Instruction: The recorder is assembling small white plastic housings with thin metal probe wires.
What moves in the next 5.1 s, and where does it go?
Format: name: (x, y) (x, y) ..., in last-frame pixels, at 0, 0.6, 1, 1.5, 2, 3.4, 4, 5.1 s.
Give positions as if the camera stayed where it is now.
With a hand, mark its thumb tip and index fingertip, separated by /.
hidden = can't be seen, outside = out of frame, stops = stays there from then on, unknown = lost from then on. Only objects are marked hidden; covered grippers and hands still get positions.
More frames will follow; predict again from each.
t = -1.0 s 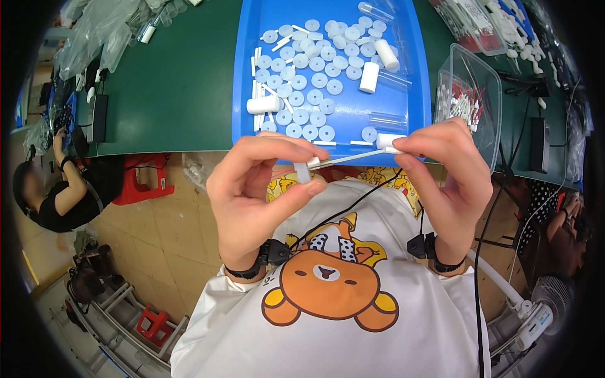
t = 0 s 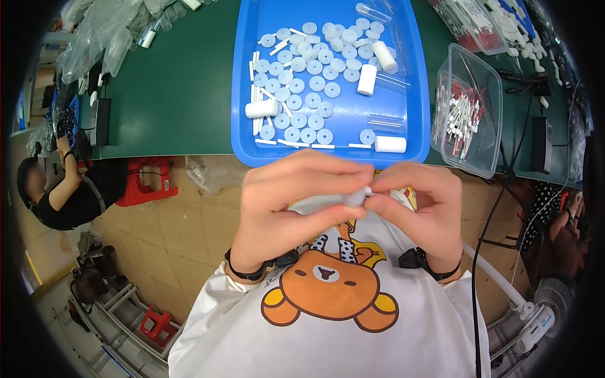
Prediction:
translucent round plastic cap: (355, 198) (407, 153) (408, 139) (389, 172) (387, 141) (453, 182) (486, 187) (445, 187)
thin probe with red wires: (370, 193) (412, 183) (402, 173) (367, 195) (373, 163) (427, 188) (460, 167) hidden
white plastic cylinder: (262, 109) (263, 108) (332, 150) (355, 155) (358, 144) (435, 181) (471, 168) (429, 185)
clear tube: (387, 124) (387, 124) (387, 124) (387, 124) (387, 124) (387, 124) (407, 123) (403, 186)
left hand: (355, 218)/(359, 180) (256, 120)/(258, 99) (337, 172)/(324, 115) (362, 178)/(362, 119) (364, 157)/(364, 117) (405, 183)/(409, 174) (397, 139)/(404, 117) (407, 205)/(399, 174)
right hand: (373, 199)/(370, 188) (419, 167)/(387, 130) (430, 152)/(392, 116) (379, 187)/(394, 151) (373, 158)/(393, 127) (414, 200)/(425, 162) (446, 185)/(468, 158) (399, 204)/(411, 163)

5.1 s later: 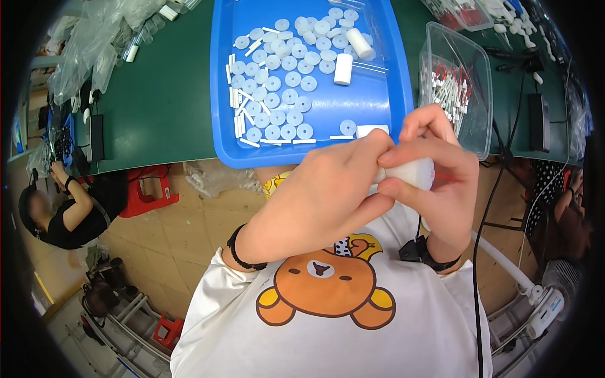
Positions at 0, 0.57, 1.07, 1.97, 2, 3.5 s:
translucent round plastic cap: (427, 174) (402, 132) (382, 146) (356, 171) (357, 171) (342, 156)
white plastic cylinder: (405, 173) (387, 162) (374, 175) (351, 188) (352, 188) (341, 166)
clear tube: (381, 176) (376, 181) (371, 185) (349, 195) (350, 195) (340, 169)
left hand: (391, 195)/(379, 164) (361, 129)/(415, 162) (366, 151)/(396, 165) (346, 156)/(389, 142) (346, 157)/(389, 143) (346, 163)/(355, 170)
right hand: (379, 195)/(388, 151) (408, 151)/(414, 126) (389, 160)/(394, 138) (344, 208)/(365, 174) (343, 207)/(366, 174) (331, 179)/(330, 166)

